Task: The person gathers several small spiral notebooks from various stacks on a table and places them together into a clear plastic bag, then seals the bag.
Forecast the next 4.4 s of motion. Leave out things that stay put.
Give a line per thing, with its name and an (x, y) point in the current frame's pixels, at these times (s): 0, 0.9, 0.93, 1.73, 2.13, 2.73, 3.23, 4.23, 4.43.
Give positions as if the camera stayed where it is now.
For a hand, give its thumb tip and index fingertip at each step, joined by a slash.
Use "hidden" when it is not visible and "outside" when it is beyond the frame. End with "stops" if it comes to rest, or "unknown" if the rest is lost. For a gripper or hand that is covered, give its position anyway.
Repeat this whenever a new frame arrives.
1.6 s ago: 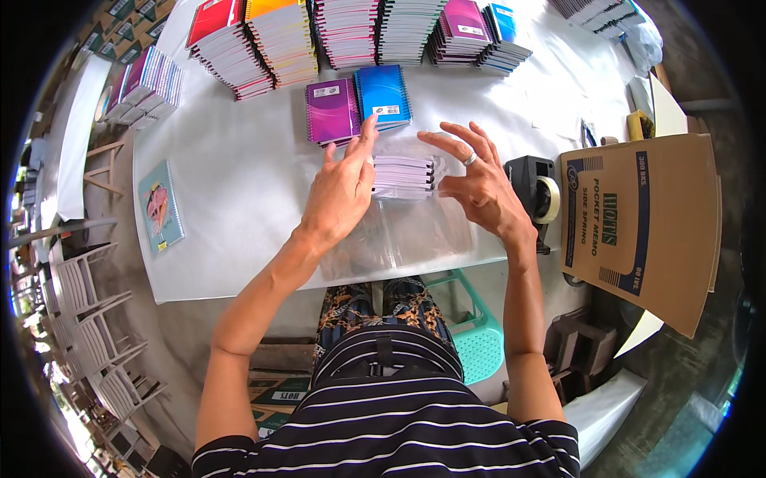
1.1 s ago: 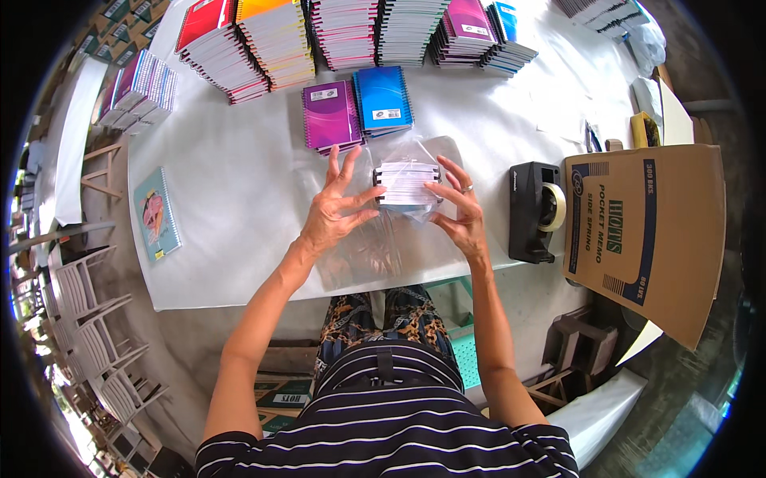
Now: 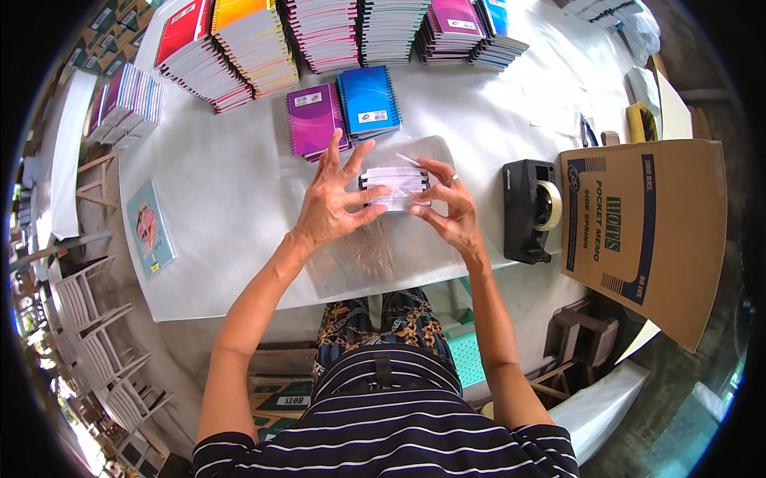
left hand: (379, 209)/(389, 192) (381, 207)/(401, 196) (382, 206)/(402, 195) (371, 215)/(404, 196) (390, 193)/(395, 141) (376, 208)/(403, 177) (367, 211)/(405, 183) (373, 209)/(408, 185) (375, 212)/(408, 187)
right hand: (408, 214)/(414, 199) (413, 196)/(414, 182) (415, 196)/(415, 183) (415, 228)/(405, 181) (408, 207)/(412, 163) (413, 189)/(405, 184) (540, 228)/(539, 215) (446, 219)/(443, 230) (397, 212)/(401, 227)

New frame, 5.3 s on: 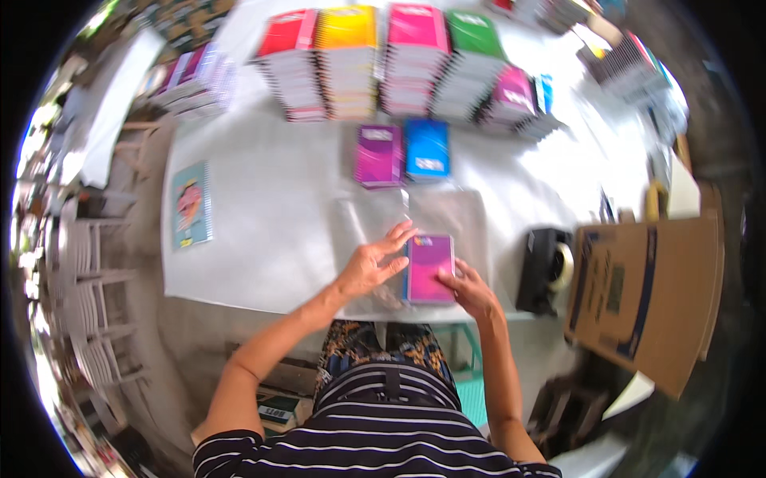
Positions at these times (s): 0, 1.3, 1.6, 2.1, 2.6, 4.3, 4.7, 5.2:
plastic-wrapped notebook bundle with purple cover: (430, 268) (172, 62) stops
purple spiral notebook: (513, 88) hidden hidden (517, 90) (415, 169) (421, 140) hidden hidden
green spiral notebook: (474, 33) (474, 33) (474, 33) (474, 33) (474, 33) (482, 36) (402, 134) (377, 149)
pink spiral notebook: (416, 26) (416, 26) (416, 26) (416, 26) (416, 26) (416, 26) (416, 26) (392, 73)
left hand: (404, 263)/(411, 232) (193, 287)/(184, 283) (187, 239)/(175, 228) (419, 159)/(418, 138) (421, 160)/(426, 160) (395, 109)/(426, 121) (378, 116)/(409, 123) (345, 119)/(374, 124)
right hand: (444, 270)/(442, 259) (164, 62)/(185, 52) (309, 49)/(299, 40) (517, 117)/(513, 101) (464, 156)/(477, 157) (494, 65)/(487, 51) (418, 171)/(406, 155) (439, 61)/(418, 51)

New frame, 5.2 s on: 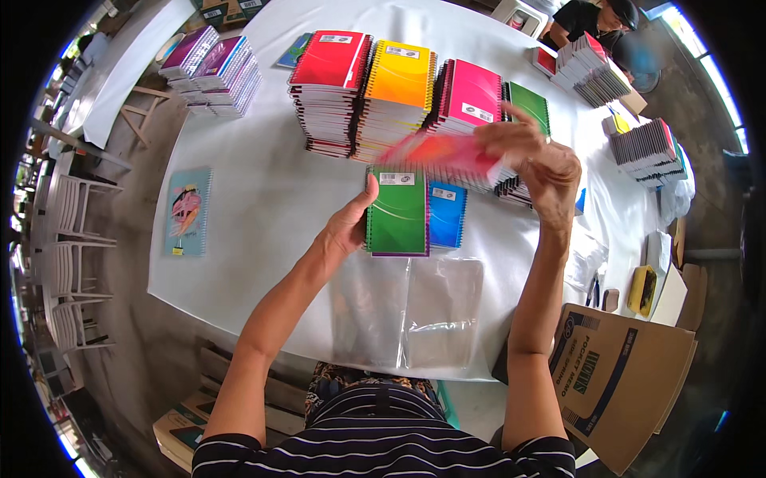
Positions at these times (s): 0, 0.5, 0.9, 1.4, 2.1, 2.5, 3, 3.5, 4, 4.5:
green spiral notebook: (397, 212) (325, 170) hidden hidden hidden hidden hidden hidden hidden hidden
pink spiral notebook: (440, 152) (357, 207) (357, 164) (315, 229) (423, 262) (435, 283) (411, 262) (430, 277) (448, 291) hidden
yellow spiral notebook: (400, 74) (405, 71) (312, 173) (304, 180) hidden hidden hidden hidden hidden hidden
red spiral notebook: (329, 60) (329, 60) (329, 60) (302, 95) (434, 205) (462, 243) hidden hidden hidden hidden
green spiral notebook: (528, 105) (528, 105) (528, 105) (528, 105) (535, 121) (448, 219) (420, 199) (425, 193) (449, 211) (469, 249)
pink spiral notebook: (473, 94) (473, 94) (473, 94) (473, 94) (473, 94) (473, 94) (478, 98) (450, 227) (468, 246) (482, 256)
blue spiral notebook: (576, 184) (576, 184) (576, 184) (576, 184) (576, 184) (576, 184) (576, 184) (576, 184) (579, 186) (462, 295)
left hand: (373, 175)/(399, 180) (338, 187)/(357, 179) (280, 160)/(329, 153) (282, 170)/(310, 165) (415, 199)/(428, 197) (406, 189)/(445, 197) (387, 199)/(406, 195) (417, 219)/(432, 216) (439, 239)/(449, 230) (448, 300)/(455, 260)
right hand: (494, 154)/(479, 142) (420, 106)/(407, 88) (339, 203)/(324, 196) (345, 97)/(326, 86) (537, 155)/(536, 135) (493, 198)/(472, 195) (485, 131)/(483, 111) (533, 219)/(541, 203) (587, 205)/(587, 216) (466, 314)/(490, 280)

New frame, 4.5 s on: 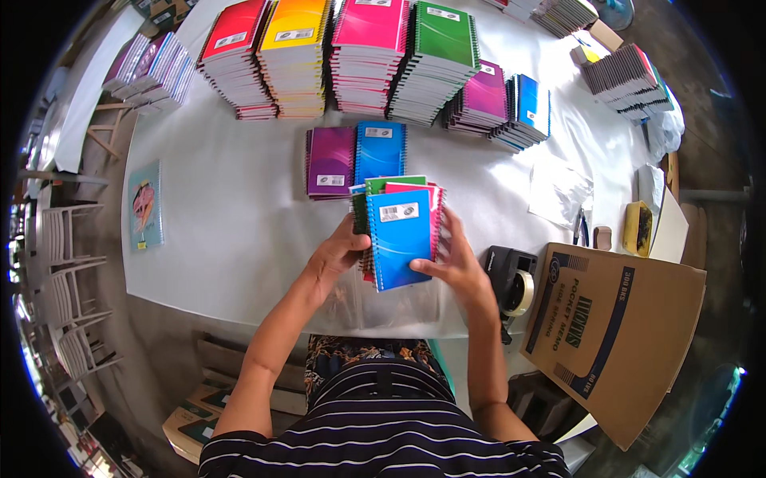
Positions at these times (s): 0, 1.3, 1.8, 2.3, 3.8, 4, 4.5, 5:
stack of assorted spiral notebooks with blue top cover: (399, 234) (361, 267) stops
left hand: (373, 242)/(392, 200) (342, 287)/(329, 237) (339, 287)/(327, 244) (336, 269)/(330, 243) (325, 256)/(312, 232) (294, 261)/(270, 232) (292, 253)/(274, 217) (340, 265)/(329, 241)
right hand: (411, 259)/(437, 217) (359, 291)/(379, 240) (355, 293)/(371, 251) (358, 284)/(371, 247) (407, 258)/(413, 254) (434, 271)/(452, 271) (436, 291)/(443, 285) (393, 295)/(391, 282)

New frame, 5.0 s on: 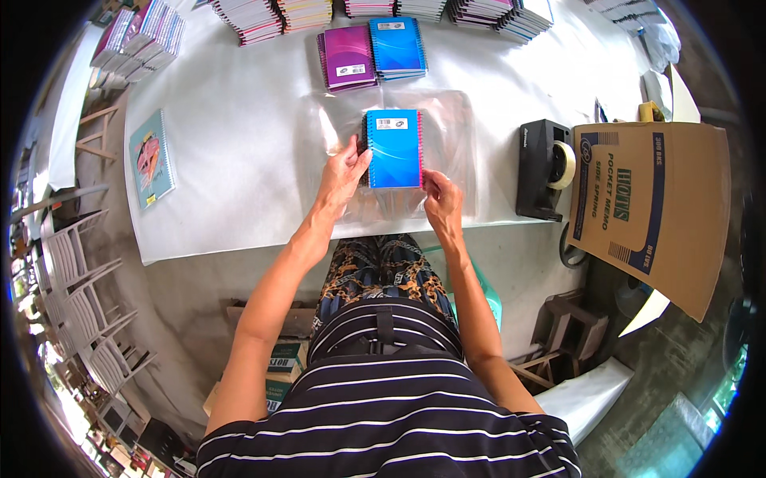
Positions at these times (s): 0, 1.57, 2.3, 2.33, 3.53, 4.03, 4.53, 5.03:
left hand: (372, 151)/(353, 140) (389, 153)/(367, 122) (340, 169)/(316, 144) (331, 177)/(310, 151) (376, 215)/(339, 180) (338, 114)/(369, 98) (371, 145)/(394, 143) (384, 147)/(410, 141)
right hand: (431, 183)/(426, 170) (427, 93)/(423, 84) (410, 180)/(392, 167) (411, 180)/(393, 167) (360, 175)/(378, 168) (375, 185)/(380, 184) (390, 177)/(388, 170) (429, 189)/(392, 166)

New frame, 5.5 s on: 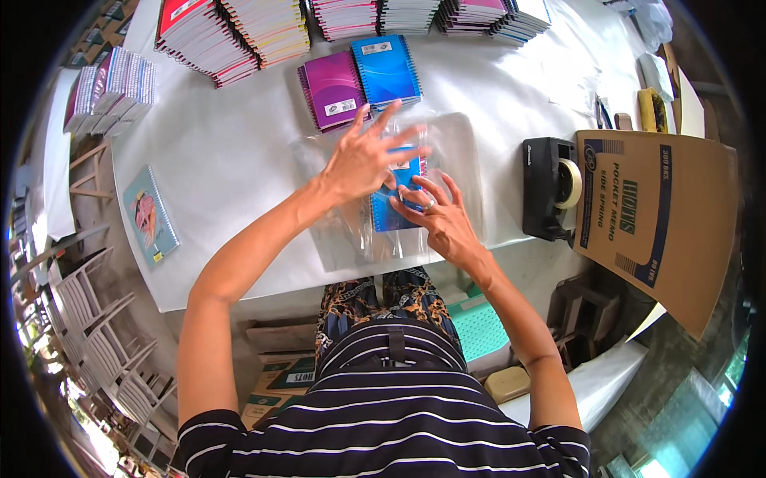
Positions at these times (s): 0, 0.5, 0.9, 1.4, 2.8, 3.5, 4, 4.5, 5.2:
stack of assorted spiral notebooks with blue top cover: (396, 190) (389, 183) (396, 181) (398, 184) (413, 186) (407, 189) stops
clear plastic wrapper: (395, 195) (389, 191) (397, 189) (398, 192) (413, 193) (408, 189) (409, 193) (406, 182) (405, 187)
left hand: (389, 178)/(428, 150) (380, 165)/(440, 119) (377, 172)/(442, 118) (390, 165)/(437, 112) (389, 214)/(414, 181) (392, 221)/(401, 194) (398, 238)/(378, 203) (397, 215)/(399, 189) (402, 190)/(396, 155)
right hand: (432, 222)/(392, 202) (557, 223)/(556, 221) (551, 245)/(549, 242) (391, 196)/(405, 192) (429, 218)/(452, 157) (428, 232)/(433, 184) (442, 244)/(442, 187) (428, 225)/(425, 191) (420, 184)/(424, 167)

